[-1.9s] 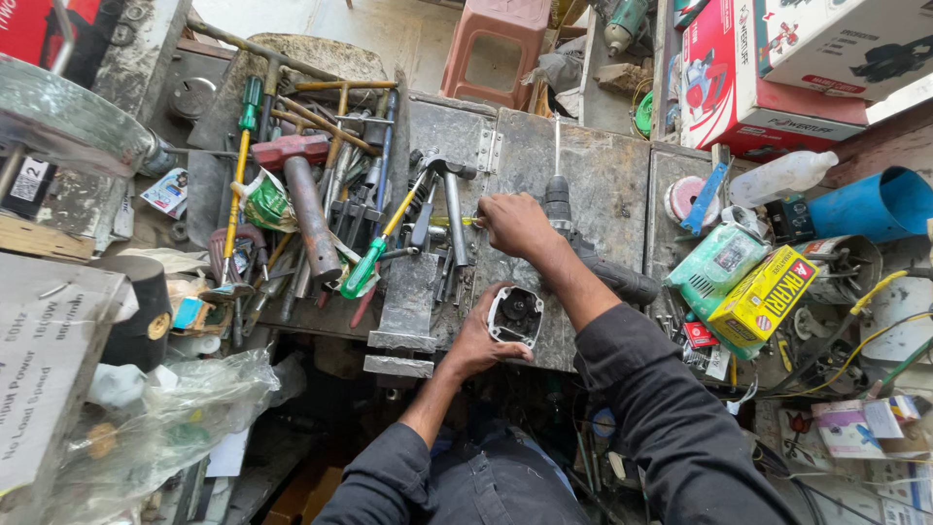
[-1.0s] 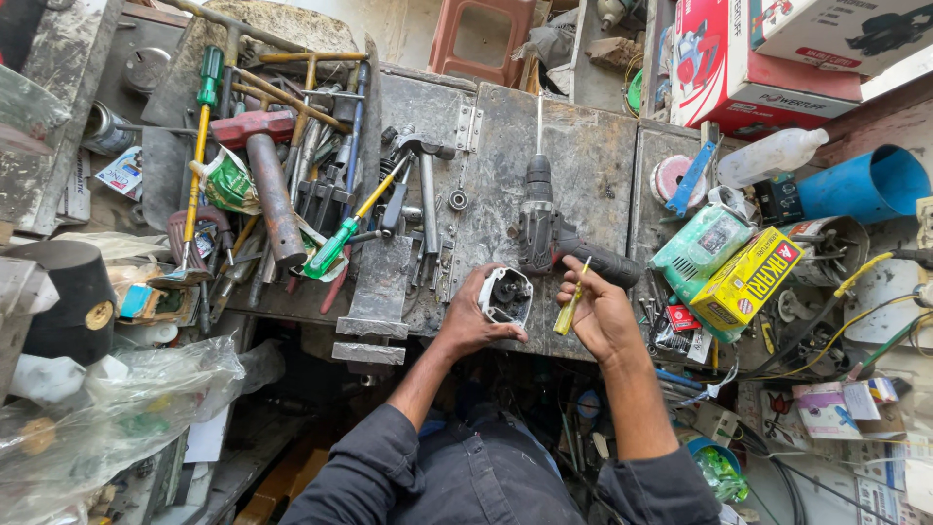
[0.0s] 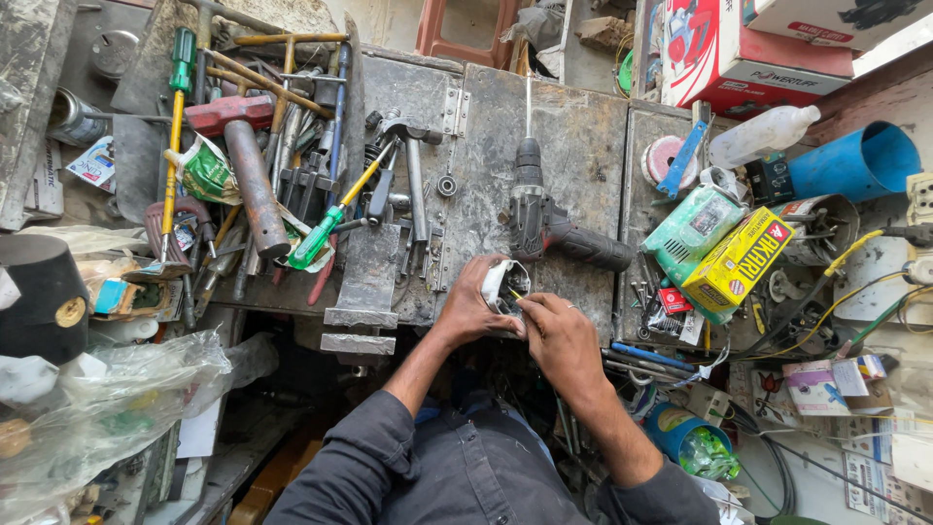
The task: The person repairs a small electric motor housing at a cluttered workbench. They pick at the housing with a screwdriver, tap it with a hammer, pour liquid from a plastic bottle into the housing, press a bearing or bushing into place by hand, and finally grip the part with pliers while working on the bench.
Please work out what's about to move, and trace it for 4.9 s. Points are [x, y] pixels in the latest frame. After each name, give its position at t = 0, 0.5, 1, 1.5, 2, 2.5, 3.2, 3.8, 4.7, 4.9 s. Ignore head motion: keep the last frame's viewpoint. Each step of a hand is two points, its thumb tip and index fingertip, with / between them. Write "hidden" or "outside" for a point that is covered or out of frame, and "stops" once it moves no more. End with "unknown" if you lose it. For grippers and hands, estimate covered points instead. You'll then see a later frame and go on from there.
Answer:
silver metal gear housing: [506, 286] [494, 284] [486, 281] [484, 282] [487, 286] [496, 293] [493, 294] [470, 286] [488, 339] [484, 342]
small yellow screwdriver: [523, 302] [526, 303] [514, 308] [514, 299] [515, 295] [523, 292] [519, 288] [517, 299] [564, 369] [565, 371]
left hand: [526, 333]/[506, 259] [513, 326]/[495, 254] [501, 322]/[487, 253] [499, 323]/[485, 253] [503, 330]/[489, 256] [511, 341]/[497, 262] [507, 341]/[496, 262] [456, 317]/[475, 262] [431, 386]/[513, 297] [439, 387]/[507, 297]
right hand: [524, 317]/[521, 301] [522, 307]/[519, 294] [508, 310]/[507, 297] [510, 305]/[508, 292] [511, 300]/[509, 287] [525, 305]/[523, 291] [533, 300]/[521, 287] [527, 320]/[521, 304] [593, 396]/[558, 367] [590, 392]/[564, 369]

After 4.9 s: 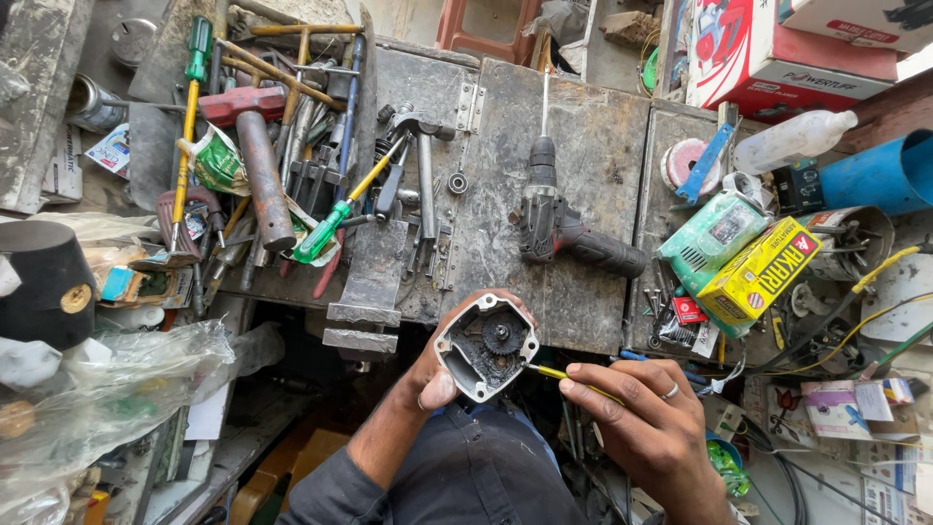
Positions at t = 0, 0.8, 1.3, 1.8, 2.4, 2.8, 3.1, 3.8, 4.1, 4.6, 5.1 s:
silver metal gear housing: [487, 346] [429, 329] [333, 312] [333, 304] [319, 292] [333, 287] [330, 285] [333, 288] [336, 296] [325, 298] [346, 319]
small yellow screwdriver: [569, 379] [568, 334] [469, 350] [417, 349] [408, 351] [403, 339] [398, 329] [403, 338] [405, 341] hidden hidden
metal vise screw handle: [363, 366] [363, 366] [363, 366] [363, 366] [363, 366] [361, 369] [358, 380] [347, 387] [339, 396] [349, 389] hidden
left hand: [438, 390]/[514, 300] [386, 386]/[452, 276] [318, 375]/[327, 268] [313, 360]/[327, 266] [223, 316]/[314, 251] [291, 314]/[317, 248] [294, 326]/[324, 240] [297, 333]/[331, 244] [318, 348]/[336, 246] [283, 351]/[322, 248] [349, 386]/[330, 269]
right hand: [594, 403]/[567, 378] [556, 341]/[558, 320] [473, 361]/[465, 343] [424, 355]/[412, 344] [409, 357]/[399, 349] [392, 338]/[405, 347] [404, 329]/[406, 346] [343, 321]/[347, 317] [409, 358]/[435, 378] [340, 327]/[339, 335] [367, 349]/[362, 333]

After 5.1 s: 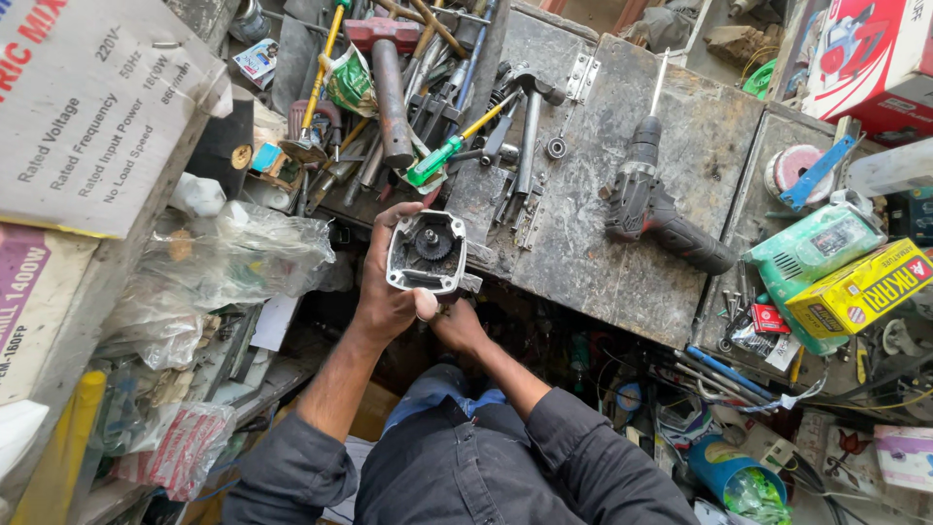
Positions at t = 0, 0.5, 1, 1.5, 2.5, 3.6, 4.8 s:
silver metal gear housing: [427, 252] [458, 263] [432, 267] [435, 269] [413, 267] [421, 273] [455, 284]
left hand: [424, 312]/[417, 206] [471, 331]/[446, 220] [433, 334]/[434, 220] [434, 333]/[431, 218] [428, 288]/[401, 225] [442, 301]/[413, 230] [494, 327]/[448, 228]
right hand: [417, 304]/[414, 289] [411, 307]/[405, 287] [397, 307]/[400, 288] [395, 309]/[391, 289] [400, 312]/[388, 365] [372, 318]/[375, 301] [406, 317]/[399, 301]

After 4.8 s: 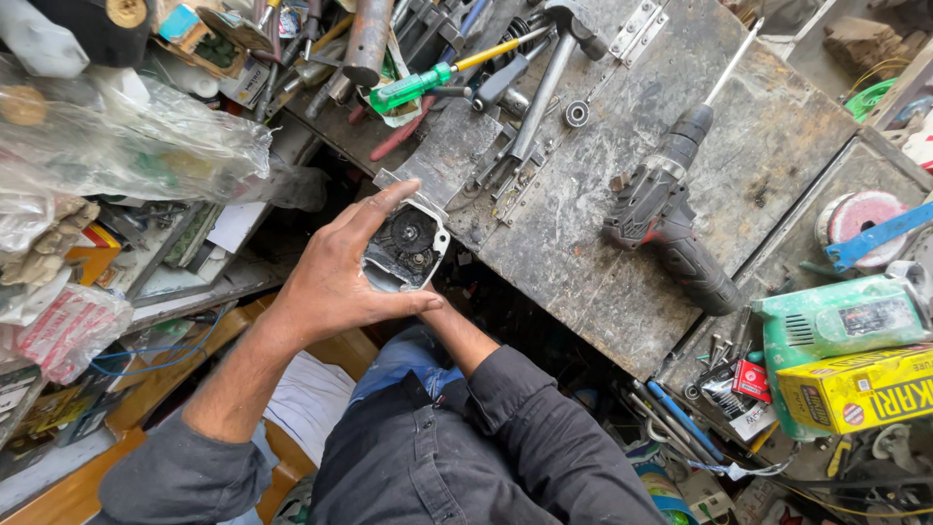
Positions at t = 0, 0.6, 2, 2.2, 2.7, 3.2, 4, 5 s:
silver metal gear housing: [402, 245] [443, 243] [456, 256] [459, 256] [466, 255] [473, 250] stops
steel claw hammer: [557, 66] [557, 66] [557, 66] [557, 66] [579, 66] [481, 244] [413, 265] [435, 260]
left hand: [433, 305]/[414, 180] [462, 305]/[448, 183] [472, 313]/[467, 205] [475, 313]/[469, 206] [483, 315]/[476, 204] [489, 310]/[480, 199] [500, 304]/[486, 190] [497, 307]/[488, 196]
right hand: [372, 261]/[372, 242] [392, 251]/[392, 235] [583, 170]/[602, 167] [577, 99]/[611, 93] [603, 68]/[613, 84] [592, 281]/[597, 276] [544, 294]/[554, 284] [542, 287]/[552, 279]

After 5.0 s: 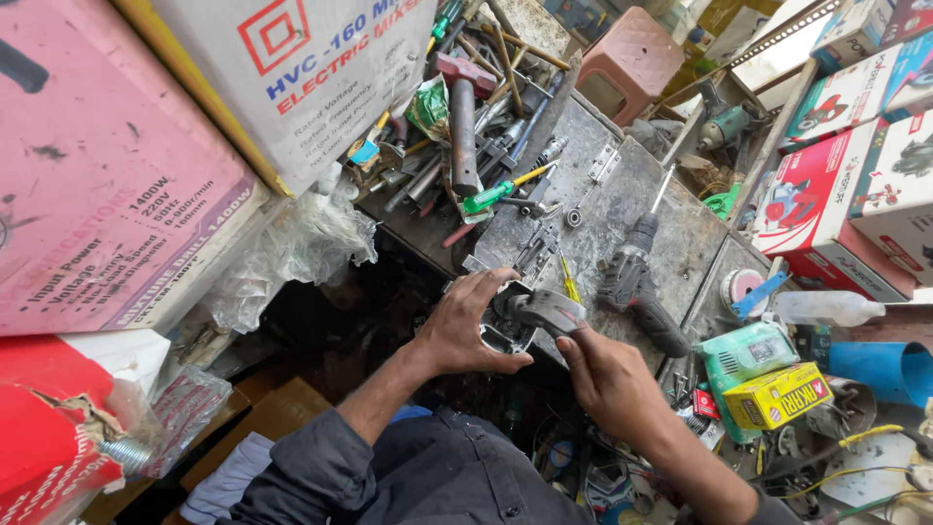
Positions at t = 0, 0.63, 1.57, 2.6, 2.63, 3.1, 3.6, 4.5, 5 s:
steel claw hammer: [554, 319] [585, 309] [580, 308] [744, 355] [844, 374] [796, 363] [872, 358] [741, 354] [817, 384]
right hand: [563, 341]/[566, 335] [594, 345]/[597, 348] [609, 348]/[609, 358] [739, 363]/[735, 342] [730, 361]/[724, 345] [709, 352]/[696, 365] [747, 343]/[726, 331] [673, 363]/[672, 357] [691, 367]/[678, 359]

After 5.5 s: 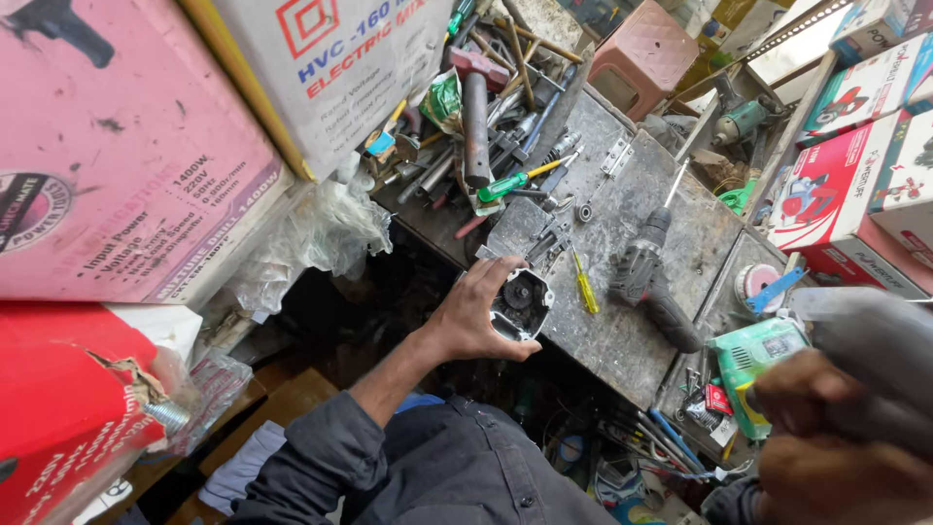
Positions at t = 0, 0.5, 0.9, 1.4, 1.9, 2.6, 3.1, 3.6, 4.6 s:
silver metal gear housing: [520, 303] [524, 303] [523, 303] [521, 302] [521, 303] [522, 303] [522, 303] [521, 303] [490, 307]
steel claw hammer: [878, 357] [896, 381] [846, 358] [865, 373] [891, 387] [564, 293] [577, 294] [571, 292] [661, 346]
left hand: [533, 349]/[524, 260] [534, 347]/[522, 259] [535, 347]/[523, 257] [533, 347]/[523, 259] [533, 346]/[522, 257] [537, 345]/[525, 255] [537, 347]/[524, 257] [536, 347]/[527, 257] [501, 351]/[498, 266]
right hand: [690, 353]/[691, 362] [672, 347]/[671, 357] [723, 357]/[707, 359] [773, 387]/[759, 372] [703, 364]/[700, 360] [564, 308]/[581, 309] [580, 305]/[586, 310] [571, 310]/[583, 309] [640, 364]/[643, 359]

